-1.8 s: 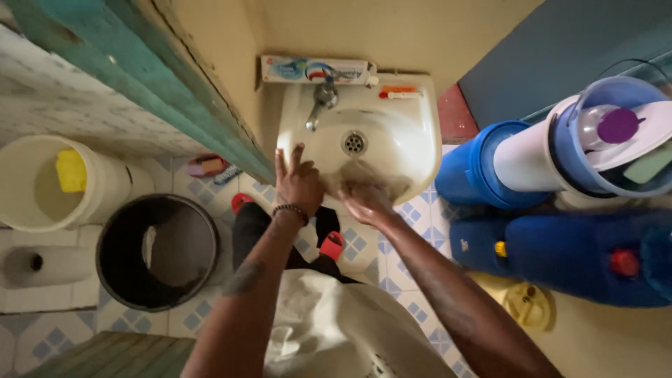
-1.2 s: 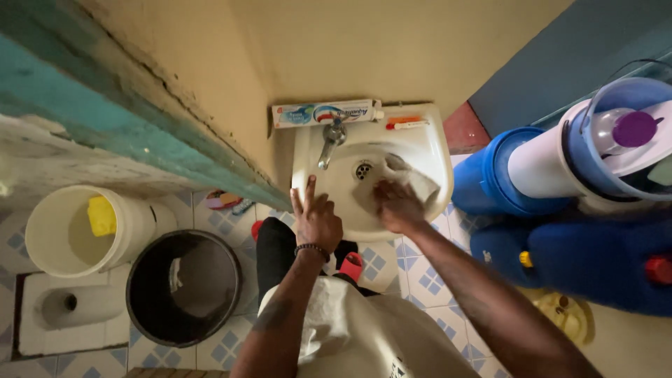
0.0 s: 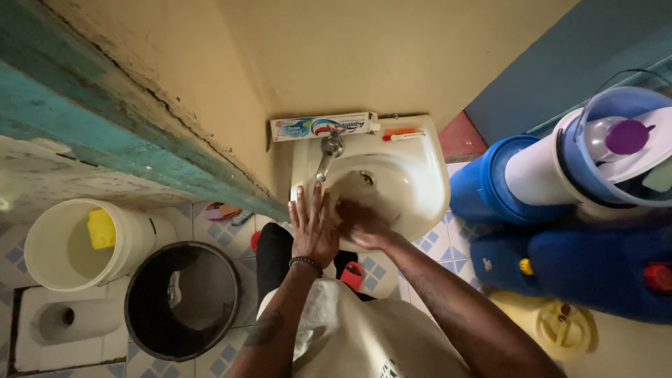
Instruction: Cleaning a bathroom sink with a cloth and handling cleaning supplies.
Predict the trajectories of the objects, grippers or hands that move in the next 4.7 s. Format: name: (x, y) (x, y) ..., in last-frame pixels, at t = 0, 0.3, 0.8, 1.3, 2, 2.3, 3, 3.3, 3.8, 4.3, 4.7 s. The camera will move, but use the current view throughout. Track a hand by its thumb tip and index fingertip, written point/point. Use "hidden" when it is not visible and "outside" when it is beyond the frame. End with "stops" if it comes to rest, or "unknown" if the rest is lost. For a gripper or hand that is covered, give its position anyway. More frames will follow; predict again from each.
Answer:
beige cleaning cloth: (357, 200) (374, 231) (382, 194) (384, 217) (355, 193) (384, 211) (358, 203) (390, 204) (355, 194) (394, 191) (347, 203)
left hand: (331, 229)/(327, 190) (334, 233)/(329, 195) (335, 235)/(330, 202) (336, 233)/(331, 201) (335, 227)/(328, 208) (335, 229)/(326, 203) (334, 228)/(328, 203) (334, 230)/(330, 207) (335, 228)/(329, 201) (332, 231)/(328, 202) (334, 229)/(330, 209)
right hand: (340, 227)/(336, 218) (363, 231)/(352, 237) (365, 216)/(358, 195) (363, 239)/(363, 235) (342, 223)/(343, 215) (363, 234)/(366, 230) (343, 234)/(344, 231) (370, 235)/(368, 220) (338, 229)/(338, 210) (382, 227)/(380, 216) (335, 232)/(337, 233)

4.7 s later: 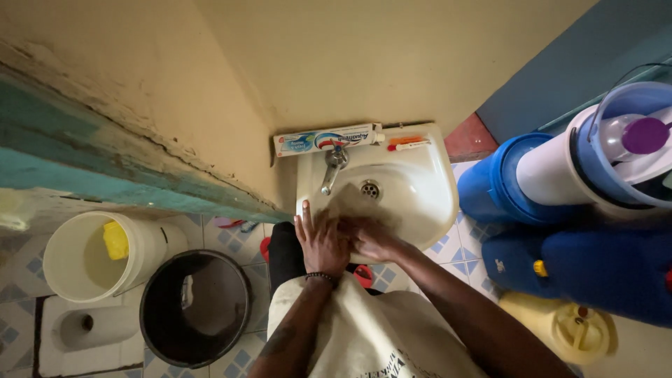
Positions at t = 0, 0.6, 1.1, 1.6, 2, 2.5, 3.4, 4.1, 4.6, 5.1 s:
beige cleaning cloth: (355, 212) (392, 196) (318, 212) (299, 179) (306, 210) (396, 228) (349, 178) (395, 186) (405, 188) (393, 225)
left hand: (342, 239)/(337, 218) (337, 241)/(338, 224) (294, 225)/(296, 205) (275, 230)/(282, 213) (271, 231)/(278, 212) (338, 235)/(328, 208) (338, 230)/(337, 206) (342, 232)/(344, 214) (343, 234)/(347, 218) (344, 236)/(346, 222)
right hand: (343, 242)/(345, 242) (368, 224)/(363, 216) (303, 250)/(301, 215) (276, 200)/(299, 172) (280, 242)/(298, 203) (375, 251)/(372, 240) (361, 179)/(357, 158) (411, 179)/(399, 157) (420, 173)/(408, 163) (373, 230)/(374, 213)

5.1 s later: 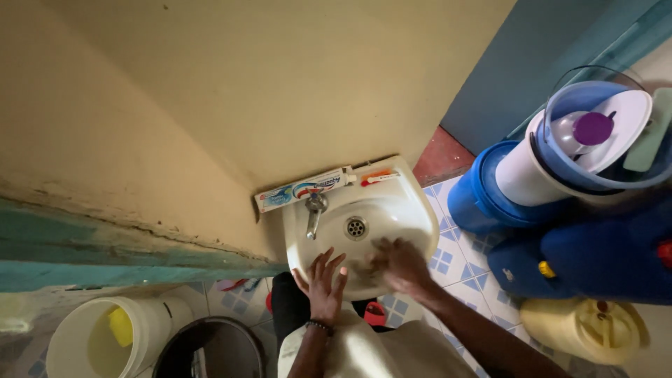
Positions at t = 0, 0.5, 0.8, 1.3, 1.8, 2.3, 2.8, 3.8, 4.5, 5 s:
beige cleaning cloth: (391, 252) (352, 256) (403, 255) (354, 267) (379, 234) (381, 278) (378, 235) (380, 236) (402, 240) (387, 261)
left hand: (345, 271)/(346, 257) (344, 269)/(342, 252) (349, 267)/(348, 255) (350, 269)/(347, 254) (351, 269)/(349, 255) (351, 269)/(349, 255) (357, 267)/(350, 257) (361, 280)/(351, 272) (354, 279)/(351, 270) (355, 277)/(350, 261)
right hand: (373, 261)/(371, 243) (355, 266)/(348, 261) (401, 287)/(401, 286) (346, 294)/(344, 293) (375, 266)/(366, 232) (378, 300)/(365, 277) (364, 262)/(359, 236) (367, 266)/(363, 246) (390, 270)/(386, 250) (393, 285)/(382, 268)

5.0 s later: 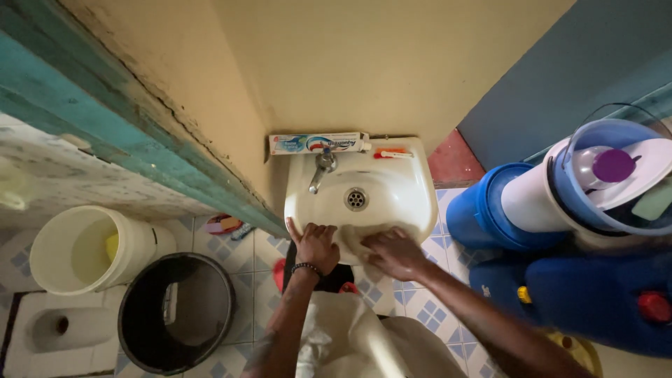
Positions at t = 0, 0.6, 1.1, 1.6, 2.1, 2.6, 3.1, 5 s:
beige cleaning cloth: (370, 239) (357, 235) (395, 221) (361, 246) (365, 212) (371, 244) (330, 224) (388, 195)
left hand: (335, 246)/(334, 231) (340, 241)/(337, 231) (346, 237)/(335, 230) (334, 237)/(326, 221) (328, 249)/(329, 226) stops
right hand: (369, 262)/(363, 244) (340, 249)/(340, 239) (379, 245)/(378, 230) (355, 259)/(351, 251) (352, 243)/(350, 206) (363, 264)/(360, 245) (315, 250)/(316, 228) (382, 211)/(366, 191)

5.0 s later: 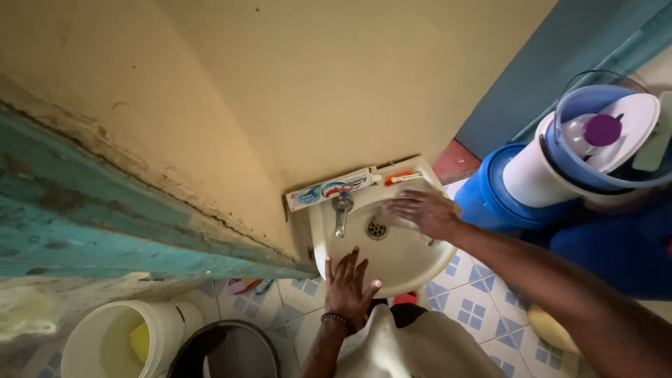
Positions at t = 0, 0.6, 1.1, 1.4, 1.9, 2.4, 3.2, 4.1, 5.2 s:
beige cleaning cloth: (412, 210) (383, 268) (419, 266) (439, 225) (429, 207) (443, 224) (381, 256) (337, 258) (350, 259)
left hand: (380, 280)/(366, 260) (377, 280)/(365, 260) (372, 279)/(361, 252) (371, 279)/(361, 255) (374, 280)/(364, 259) (374, 279)/(362, 261) (396, 255)/(384, 243) (364, 286)/(350, 260) (380, 283)/(366, 265)
right hand: (410, 227)/(390, 212) (372, 282)/(367, 271) (418, 284)/(404, 262) (440, 244)/(442, 216) (437, 189)/(440, 179) (432, 244)/(451, 211) (383, 279)/(383, 280) (405, 260)/(399, 254) (406, 257)/(401, 255)

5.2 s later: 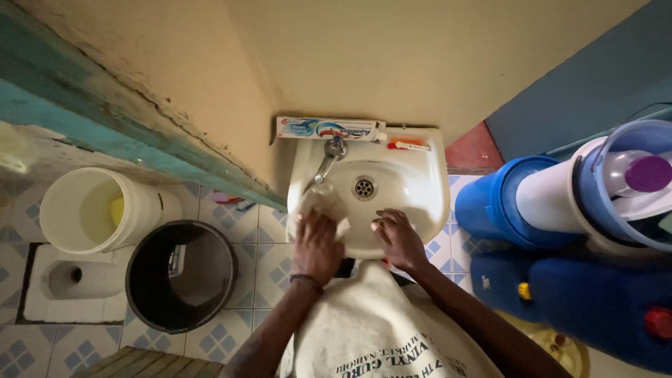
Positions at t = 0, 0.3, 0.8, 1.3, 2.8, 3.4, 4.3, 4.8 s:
beige cleaning cloth: (321, 209) (359, 222) (348, 201) (373, 223) (348, 208) (366, 198) (371, 204) (393, 222)
left hand: (342, 242)/(336, 220) (386, 250)/(375, 237) (376, 232)/(363, 208) (394, 249)/(385, 236) (367, 232)/(352, 216) (342, 225)/(337, 222) (335, 232)/(335, 214) (338, 233)/(337, 206)
right hand: (377, 228)/(374, 224) (398, 211)/(386, 205) (404, 207)/(394, 198) (408, 208)/(393, 196) (399, 211)/(392, 198) (363, 226)/(364, 199) (350, 221)/(355, 211) (377, 246)/(386, 230)

